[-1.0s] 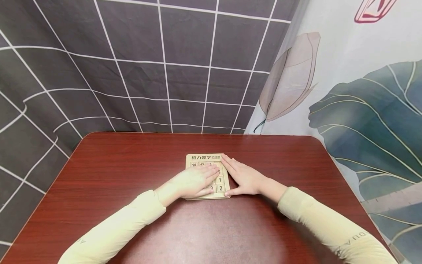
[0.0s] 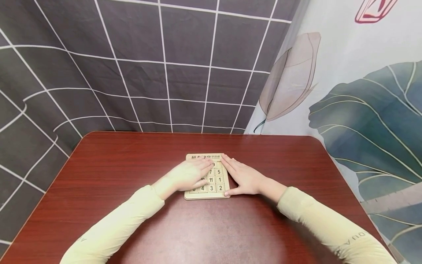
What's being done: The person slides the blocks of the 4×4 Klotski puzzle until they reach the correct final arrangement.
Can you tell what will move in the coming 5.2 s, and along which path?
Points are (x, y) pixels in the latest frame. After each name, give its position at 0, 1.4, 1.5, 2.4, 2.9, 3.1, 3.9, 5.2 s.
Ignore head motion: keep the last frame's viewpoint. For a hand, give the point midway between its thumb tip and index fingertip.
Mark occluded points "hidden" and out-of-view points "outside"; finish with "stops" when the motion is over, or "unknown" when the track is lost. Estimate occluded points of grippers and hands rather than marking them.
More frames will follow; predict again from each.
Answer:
left hand: (213, 174) (201, 175) (201, 175) (207, 175) (195, 175) (194, 176) (201, 176) (193, 178)

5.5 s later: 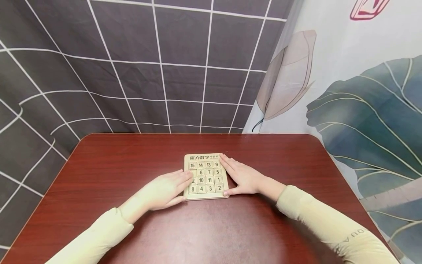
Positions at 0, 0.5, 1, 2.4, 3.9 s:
wooden tile number 8: (193, 189) (193, 189) (193, 189) (192, 181) (193, 180)
wooden tile number 4: (201, 188) (201, 188) (201, 188) (201, 188) (193, 189)
left hand: (192, 189) (192, 188) (191, 184) (192, 193) (194, 204)

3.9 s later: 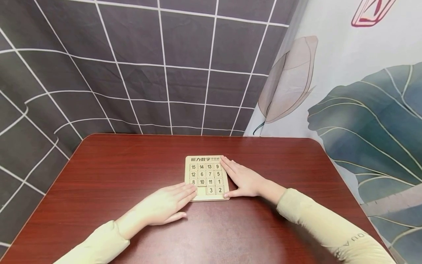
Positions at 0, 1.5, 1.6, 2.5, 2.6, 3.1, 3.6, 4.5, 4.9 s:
wooden tile number 3: (211, 190) (202, 191) hidden hidden hidden hidden hidden hidden hidden
wooden tile number 2: (220, 190) (220, 190) (220, 190) (211, 190) stops
left hand: (194, 205) (204, 203) (210, 204) (207, 204) (207, 205) (216, 194) (217, 199) (218, 186) (218, 187)

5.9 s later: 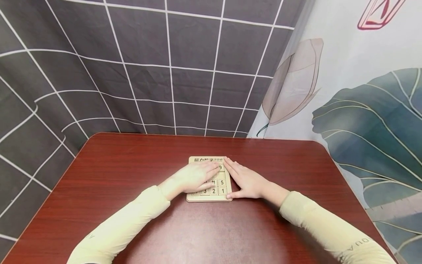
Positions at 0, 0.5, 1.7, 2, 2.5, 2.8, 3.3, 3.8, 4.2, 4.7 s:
left hand: (220, 178) (221, 183) (215, 178) (220, 178) (207, 176) (204, 178) (212, 178) (203, 177) (195, 178) (202, 179)

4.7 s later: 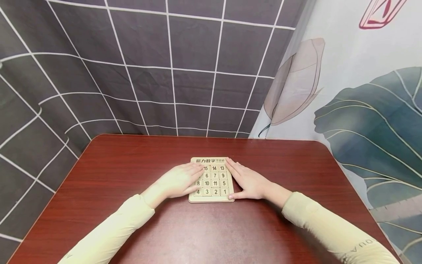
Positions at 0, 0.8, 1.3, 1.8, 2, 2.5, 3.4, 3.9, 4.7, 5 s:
wooden tile number 4: (198, 192) (198, 192) (198, 192) (198, 192) (198, 192) (198, 192) (198, 191) (198, 183) stops
left hand: (204, 180) (198, 185) (199, 179) (197, 189) (196, 194) (196, 187) (197, 202) (197, 194) (204, 202) (198, 202)

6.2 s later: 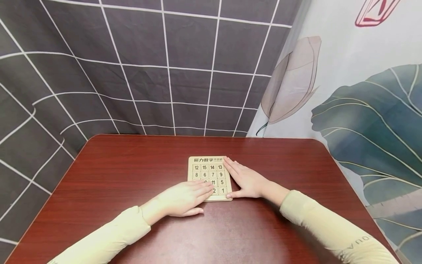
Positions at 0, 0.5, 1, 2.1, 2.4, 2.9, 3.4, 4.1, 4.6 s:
wooden tile number 1: (223, 191) (223, 191) (223, 191) (214, 191) hidden hidden hidden (214, 191) hidden
left hand: (210, 202) (203, 202) (205, 200) (213, 203) (217, 199) (220, 197) (221, 203) (222, 188) (223, 194)

